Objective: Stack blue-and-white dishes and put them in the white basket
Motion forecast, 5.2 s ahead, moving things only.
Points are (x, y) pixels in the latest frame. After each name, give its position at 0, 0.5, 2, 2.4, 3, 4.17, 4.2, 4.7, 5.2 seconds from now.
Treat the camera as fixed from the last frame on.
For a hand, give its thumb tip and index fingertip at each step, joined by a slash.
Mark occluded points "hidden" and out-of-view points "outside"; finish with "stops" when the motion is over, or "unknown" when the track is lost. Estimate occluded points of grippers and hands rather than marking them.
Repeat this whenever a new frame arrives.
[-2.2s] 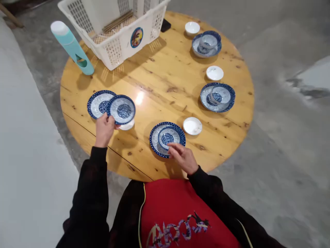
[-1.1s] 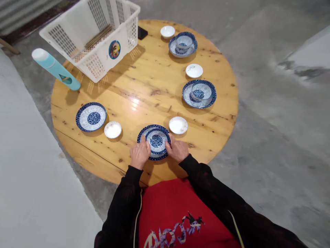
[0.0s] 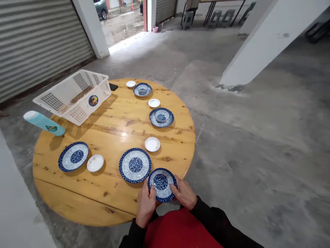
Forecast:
small blue-and-white bowl: (162, 184) (218, 170) (166, 114) (164, 115) (172, 112) (193, 79) (192, 79) (157, 75) (145, 82)
left hand: (153, 184)/(153, 178) (215, 172)/(206, 164) (162, 116)/(156, 118) (161, 117)/(156, 120) (168, 115)/(162, 115) (191, 79)/(186, 83) (190, 79)/(185, 82) (156, 77)/(153, 82) (146, 85)/(145, 89)
right hand: (171, 183)/(169, 182) (226, 165)/(220, 165) (169, 110)/(165, 109) (168, 111)/(164, 110) (175, 107)/(173, 111) (195, 75)/(193, 81) (193, 75)/(192, 81) (158, 71)/(160, 73) (146, 79)/(147, 80)

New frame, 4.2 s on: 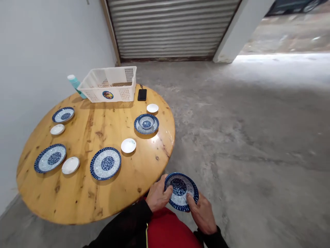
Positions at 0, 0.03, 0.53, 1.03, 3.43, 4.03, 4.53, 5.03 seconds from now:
small blue-and-white bowl: (180, 190) (180, 186) (158, 125) (148, 118) (163, 129) (169, 121) (193, 92) (194, 81)
left hand: (171, 186)/(171, 178) (171, 182)/(170, 174) (150, 128)/(150, 128) (142, 122)/(141, 124) (159, 133)/(153, 136) unknown
right hand: (188, 190)/(185, 192) (187, 186)/(184, 187) (163, 124)/(165, 129) (154, 117)/(155, 119) (169, 125)/(159, 124) (174, 121)/(163, 120) (199, 92)/(188, 92) (198, 82)/(189, 84)

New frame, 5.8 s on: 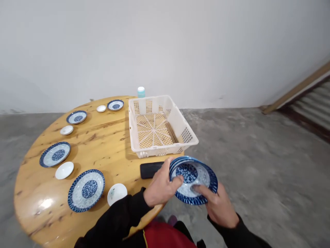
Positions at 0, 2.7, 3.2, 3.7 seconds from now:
small blue-and-white bowl: (192, 179) (142, 113) stops
left hand: (183, 177)/(181, 159) (143, 113)/(142, 117) (140, 105)/(140, 108) (130, 146)/(132, 146)
right hand: (193, 185)/(190, 169) (145, 112)/(147, 113) (156, 104)/(156, 104) (183, 123)/(180, 123)

